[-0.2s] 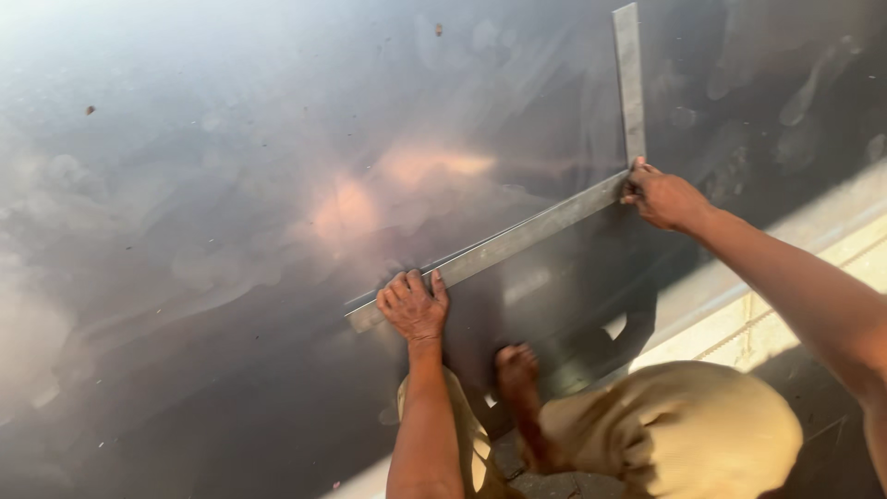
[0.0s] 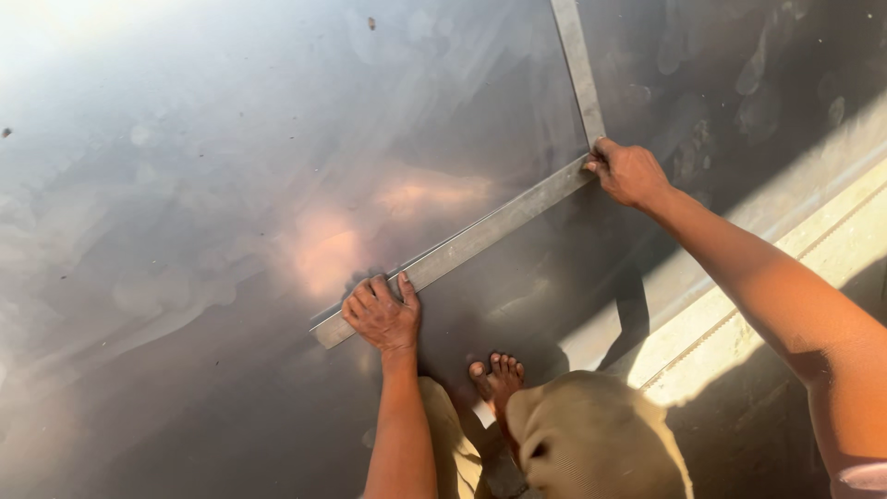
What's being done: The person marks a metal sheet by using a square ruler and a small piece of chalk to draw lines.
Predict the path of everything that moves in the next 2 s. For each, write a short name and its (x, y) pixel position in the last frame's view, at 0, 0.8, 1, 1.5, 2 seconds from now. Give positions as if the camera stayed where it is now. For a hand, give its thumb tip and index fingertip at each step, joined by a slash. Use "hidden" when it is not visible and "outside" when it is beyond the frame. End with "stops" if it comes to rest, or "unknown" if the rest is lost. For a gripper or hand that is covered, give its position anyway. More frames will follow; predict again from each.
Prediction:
steel L-shaped square ruler: (496, 225) (466, 247) (469, 238) (456, 241) (477, 226)
left hand: (400, 272)/(382, 279) (340, 335)/(309, 315) (340, 328)/(309, 307) (338, 337)/(302, 317) (347, 327)/(318, 305)
right hand: (585, 160)/(593, 158) (538, 217)/(550, 186) (540, 216)/(544, 194) (530, 219)/(525, 217) (451, 285)/(448, 278)

